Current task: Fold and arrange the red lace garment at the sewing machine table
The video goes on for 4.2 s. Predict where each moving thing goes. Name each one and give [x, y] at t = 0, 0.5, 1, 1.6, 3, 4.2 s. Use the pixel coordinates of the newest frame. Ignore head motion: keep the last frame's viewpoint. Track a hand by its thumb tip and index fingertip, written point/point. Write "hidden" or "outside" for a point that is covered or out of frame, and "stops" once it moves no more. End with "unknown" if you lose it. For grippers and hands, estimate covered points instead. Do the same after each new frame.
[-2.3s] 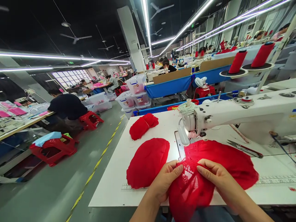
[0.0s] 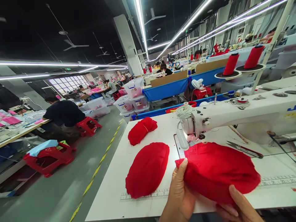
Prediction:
red lace garment piece: [206, 181] [198, 179] [194, 182] [191, 170] [189, 169] [181, 186]
left hand: [186, 159]/[186, 160] [189, 160]/[190, 161] [184, 156]/[182, 159] [181, 157]/[181, 154] [184, 155]/[183, 156] [178, 163]/[177, 158]

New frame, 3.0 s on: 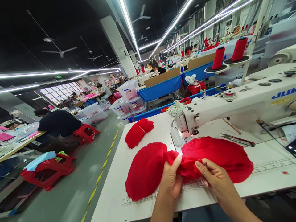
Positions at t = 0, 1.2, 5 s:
red lace garment piece: [186, 166] [178, 184] [192, 187]
left hand: [180, 153]/[179, 154] [175, 162]/[174, 156] [179, 191]/[181, 193]
right hand: [195, 162]/[201, 173] [214, 179]/[208, 179] [185, 180]/[180, 173]

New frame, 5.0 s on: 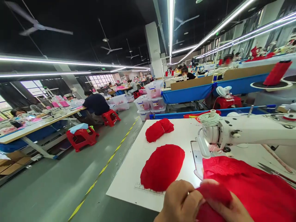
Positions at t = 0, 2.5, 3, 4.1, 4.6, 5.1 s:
red lace garment piece: [213, 200] [211, 201] outside [225, 204] [239, 200] [218, 202]
left hand: [198, 197]/[200, 200] [207, 175]/[205, 176] [211, 184]/[210, 185] outside unknown
right hand: [206, 190]/[198, 181] outside/[224, 221] [230, 186]/[226, 188] [236, 181]/[232, 180] [238, 179]/[233, 176] [225, 175]/[226, 180]

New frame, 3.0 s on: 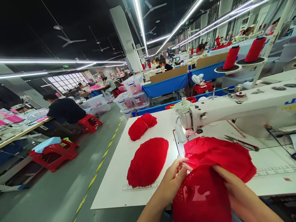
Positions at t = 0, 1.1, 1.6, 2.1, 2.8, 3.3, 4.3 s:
red lace garment piece: [203, 196] [200, 181] [212, 173] [196, 181] [190, 182] stops
left hand: [189, 167]/[190, 167] [203, 206]/[200, 202] unknown
right hand: [204, 164]/[202, 166] [207, 159]/[205, 158] [210, 156]/[207, 154] [199, 156]/[201, 159] [194, 157]/[196, 164] [191, 158]/[191, 160] [191, 156]/[192, 162]

